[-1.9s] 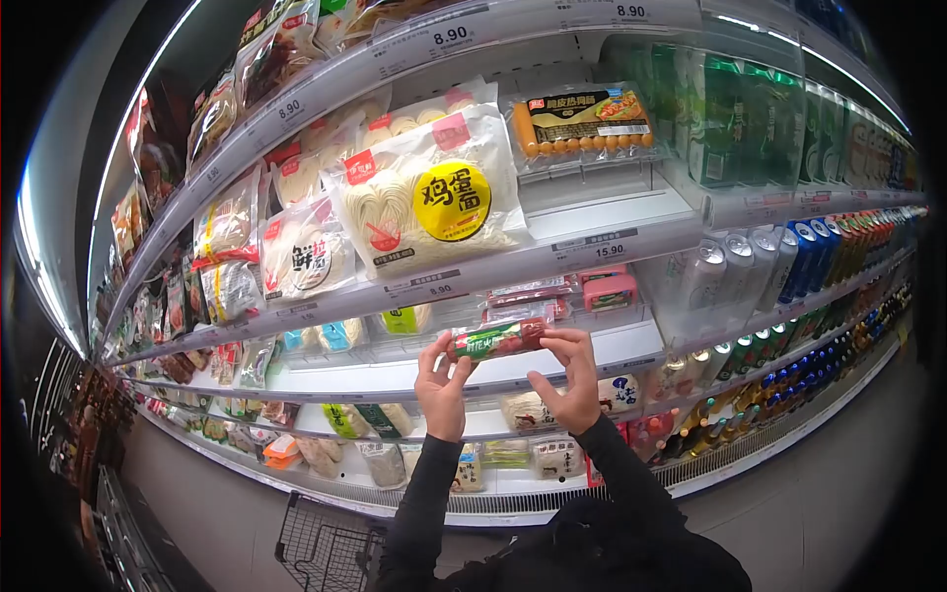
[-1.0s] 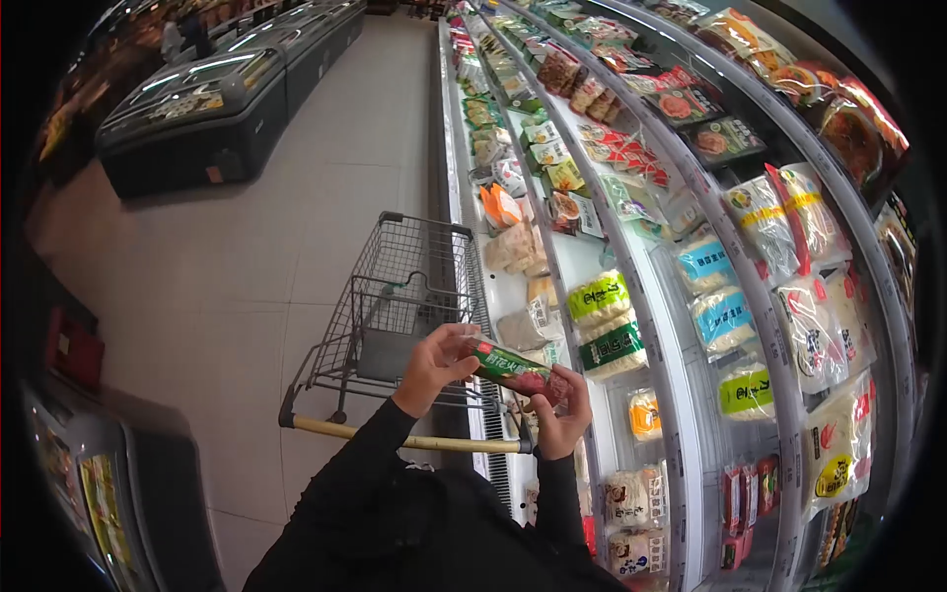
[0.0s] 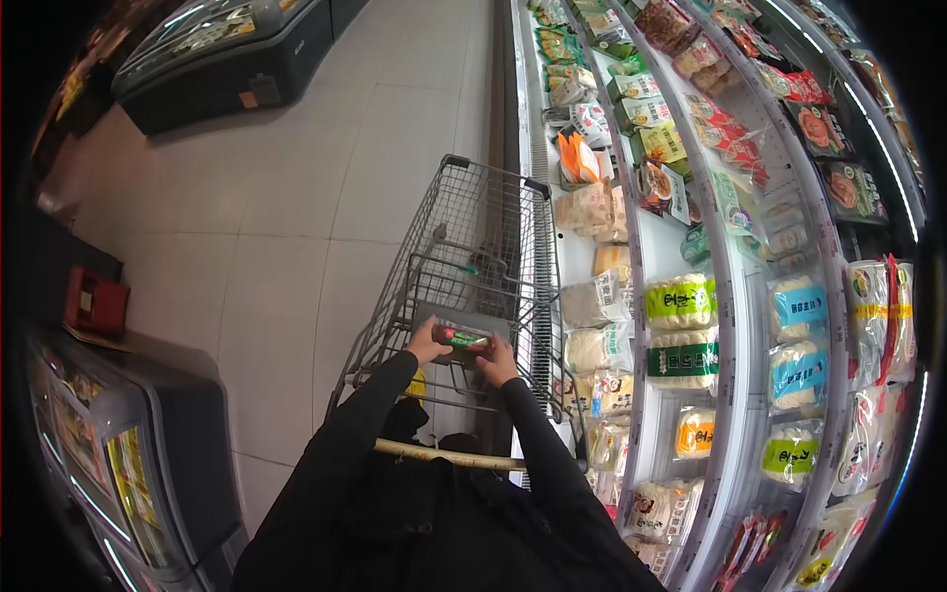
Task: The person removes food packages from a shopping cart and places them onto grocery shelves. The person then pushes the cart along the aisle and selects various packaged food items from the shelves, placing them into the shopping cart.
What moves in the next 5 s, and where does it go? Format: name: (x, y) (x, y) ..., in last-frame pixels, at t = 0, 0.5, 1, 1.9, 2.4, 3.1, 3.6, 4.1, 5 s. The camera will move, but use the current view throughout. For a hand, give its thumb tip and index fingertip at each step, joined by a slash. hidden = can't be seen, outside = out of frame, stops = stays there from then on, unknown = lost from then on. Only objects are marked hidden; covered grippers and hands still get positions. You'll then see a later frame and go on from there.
red sausage with green label: (465, 337) (468, 323) (521, 317) stops
wire shopping cart: (466, 296) (466, 296) (466, 296) (494, 286) (495, 279) (500, 268) (503, 253) (506, 231) (515, 173)
left hand: (450, 349)/(431, 318) (452, 350)/(442, 316) (460, 426)/(472, 382) (441, 383)/(439, 368) (440, 373)/(442, 358) (435, 352)/(444, 342) (438, 334)/(446, 323) (440, 310)/(443, 299) (446, 247)/(446, 238)
right hand: (477, 361)/(489, 335) (479, 355)/(490, 332) (497, 394)/(508, 380) (498, 390)/(508, 378) (494, 378)/(509, 372) (495, 365)/(510, 358) (499, 346)/(513, 341) (504, 324)/(512, 319) (511, 260)/(514, 254)

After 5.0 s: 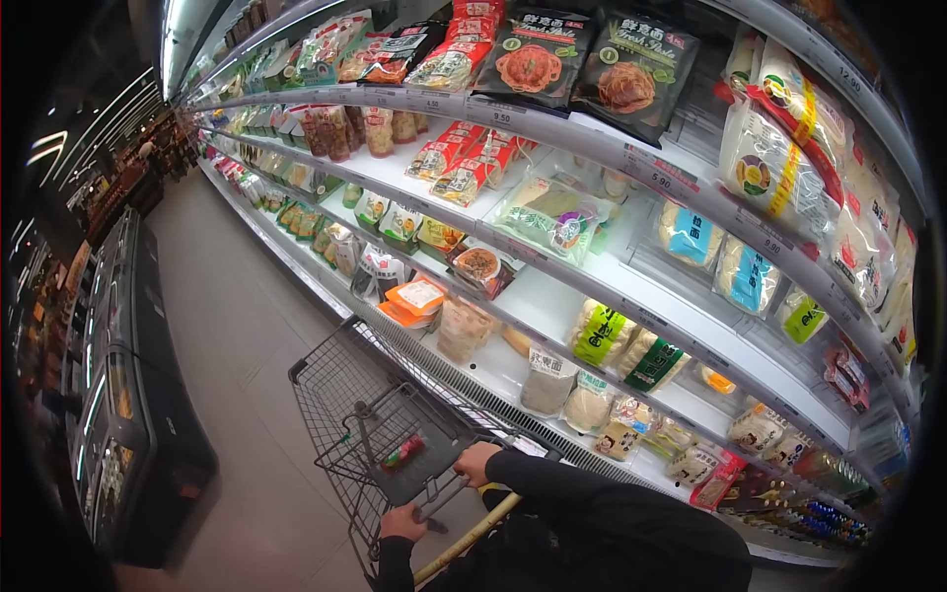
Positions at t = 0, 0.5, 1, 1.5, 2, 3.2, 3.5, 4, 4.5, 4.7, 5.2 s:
wire shopping cart: (392, 429) (373, 412) (353, 398) (342, 387) (334, 387) stops
pale green pack of multicolored noodles: (553, 218) (553, 218) (553, 218) (553, 218) (557, 216) (562, 233) (485, 309) (421, 356) stops
left hand: (425, 521)/(417, 515) (395, 500)/(391, 493) (368, 474)/(363, 469) (363, 458)/(353, 442) (426, 377)/(432, 366) (494, 260)/(502, 244) (436, 327)/(442, 305) (390, 385)/(369, 357) (379, 390)/(353, 361) unknown
right hand: (468, 482)/(464, 473) (441, 467)/(438, 455) (415, 446)/(404, 432) (405, 413)/(397, 397) (574, 233)/(584, 221) (570, 259)/(585, 236) (488, 344)/(499, 336) (474, 378)/(472, 361) (459, 383)/(457, 364) (462, 382)/(461, 365) (465, 382)/(466, 366)

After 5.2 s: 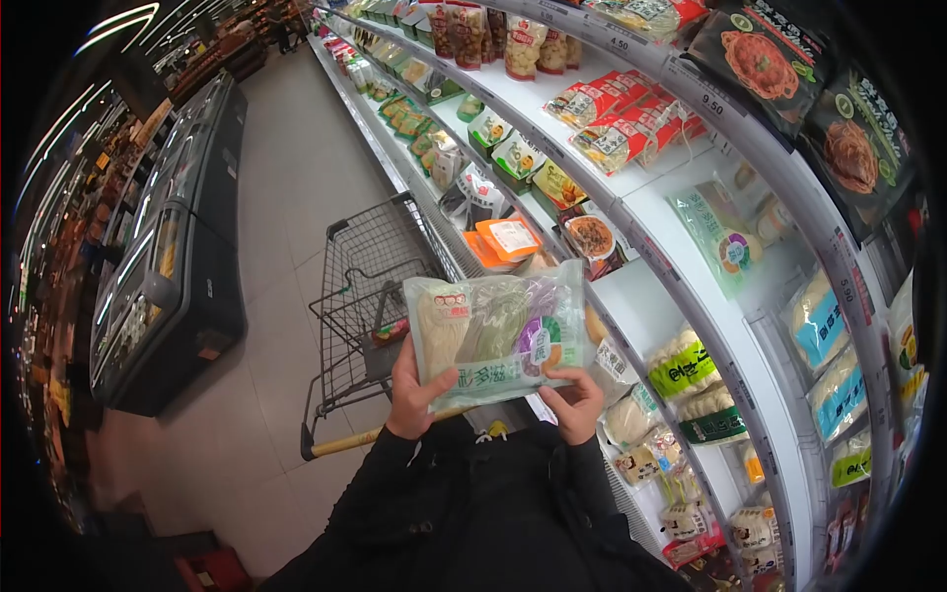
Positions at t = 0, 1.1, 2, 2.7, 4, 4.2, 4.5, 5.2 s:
wire shopping cart: (388, 311) (388, 311) (388, 311) (388, 311) (384, 298) (382, 294) (379, 286) (368, 259)
pale green pack of multicolored noodles: (497, 334) (434, 317) (378, 356) (383, 358) (381, 345) stops
left hand: (453, 372)/(438, 323) (361, 334)/(353, 307) (348, 369)/(336, 359) (366, 377)/(365, 355) (370, 389)/(365, 382) (366, 384)/(363, 378) (360, 372)/(357, 367) (348, 338)/(341, 338)
right hand: (542, 390)/(549, 372) (447, 331)/(449, 307) (351, 366)/(368, 367) (366, 375)/(377, 367) (419, 363)/(432, 355) (422, 358)/(430, 352) (422, 348)/(426, 343) (405, 316)/(410, 313)

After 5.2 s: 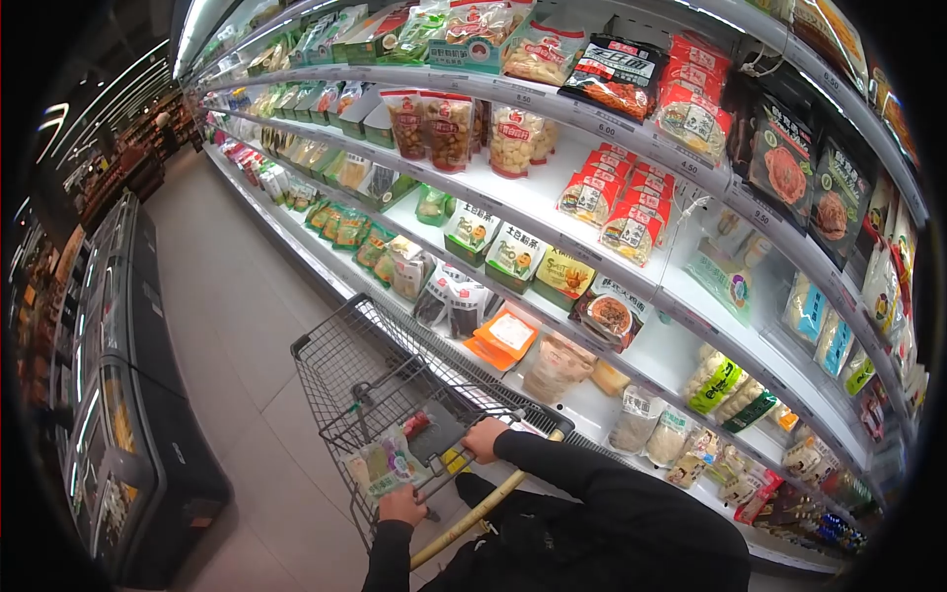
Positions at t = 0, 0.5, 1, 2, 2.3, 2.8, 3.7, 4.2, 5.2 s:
wire shopping cart: (400, 407) (378, 386) (359, 366) (331, 337) (323, 327) (311, 315) (284, 296) stops
left hand: (422, 496)/(413, 498) (395, 474)/(386, 475) (366, 452)/(359, 453) (326, 410)/(320, 412) (315, 396)/(309, 397) (300, 381)/(296, 380) (287, 334)/(285, 323) (317, 284)/(320, 276) (363, 223)/(369, 204)
right hand: (475, 453)/(476, 448) (448, 434)/(449, 428) (420, 412)/(420, 408) (376, 373)/(374, 369) (363, 361)/(361, 357) (343, 341)/(343, 338) (319, 323)/(318, 309) (329, 276)/(334, 270) (376, 187)/(381, 178)

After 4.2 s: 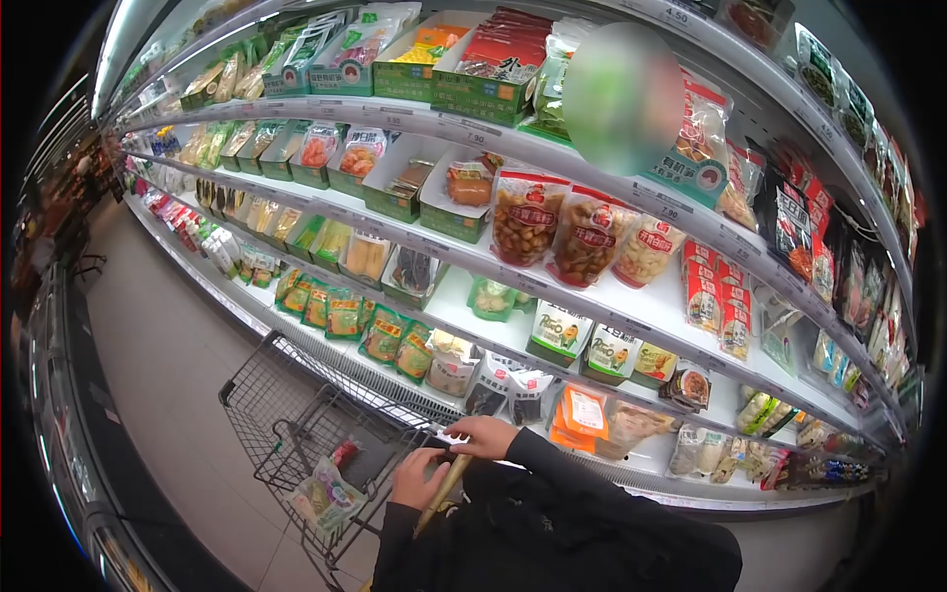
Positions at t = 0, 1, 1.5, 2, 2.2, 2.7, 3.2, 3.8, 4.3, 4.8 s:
red-trimmed pouch of pickled garlic: (587, 238) (587, 238) (587, 238) (585, 278) (587, 309) (531, 333) (439, 385) (358, 465) (347, 457) (361, 430)
left hand: (446, 466)/(441, 452) (508, 380)/(500, 347) (581, 294)/(558, 245) (576, 295)/(567, 253) (572, 307)/(580, 288) (526, 341)/(520, 346) (434, 402)/(433, 398) (354, 474)/(359, 471) (364, 475)/(328, 467) (379, 453)/(349, 450)
right hand: (454, 449)/(448, 433) (539, 336)/(535, 318) (618, 285)/(637, 258) (604, 302)/(619, 265) (599, 326)/(611, 296) (557, 331)/(560, 331) (463, 377)/(480, 377) (384, 462)/(373, 438) (365, 457)/(363, 432) (378, 442)/(379, 410)

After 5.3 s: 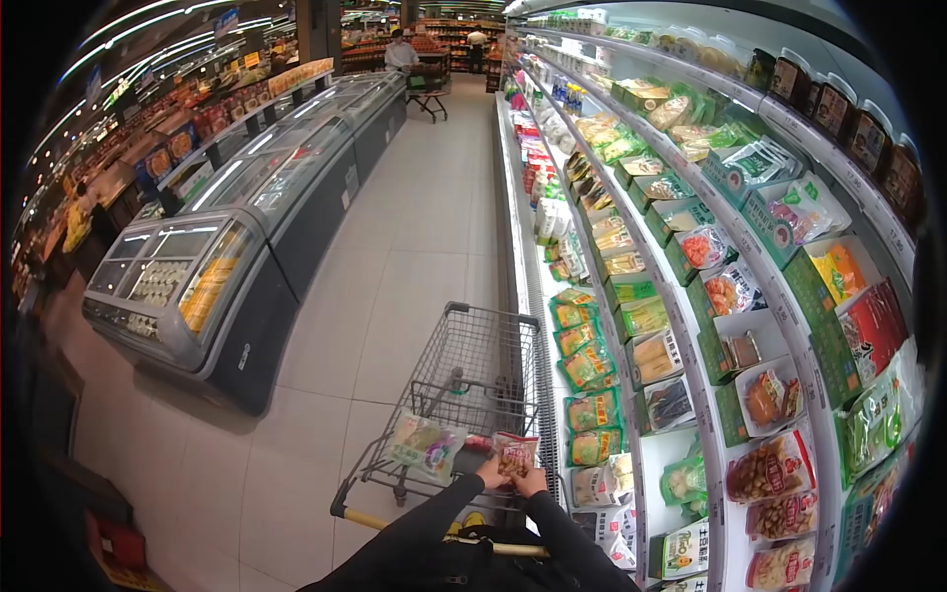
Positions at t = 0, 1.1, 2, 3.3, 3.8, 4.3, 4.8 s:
wire shopping cart: (466, 410) (466, 410) (475, 410) (478, 360) (479, 341) (479, 322) (476, 299)
red-trimmed pouch of pickled garlic: (513, 457) (513, 383) stops
left hand: (512, 477)/(507, 456) (444, 501)/(440, 477) (438, 488)/(434, 485) (439, 430)/(437, 427) (442, 406)/(440, 403) (444, 381)/(443, 380) (451, 347)/(447, 343)
right hand: (510, 474)/(523, 459) (493, 513)/(499, 490) (497, 504)/(499, 483) (500, 439)/(502, 424) (500, 409)/(503, 400) (502, 381)/(505, 377) (498, 352)/(502, 347)

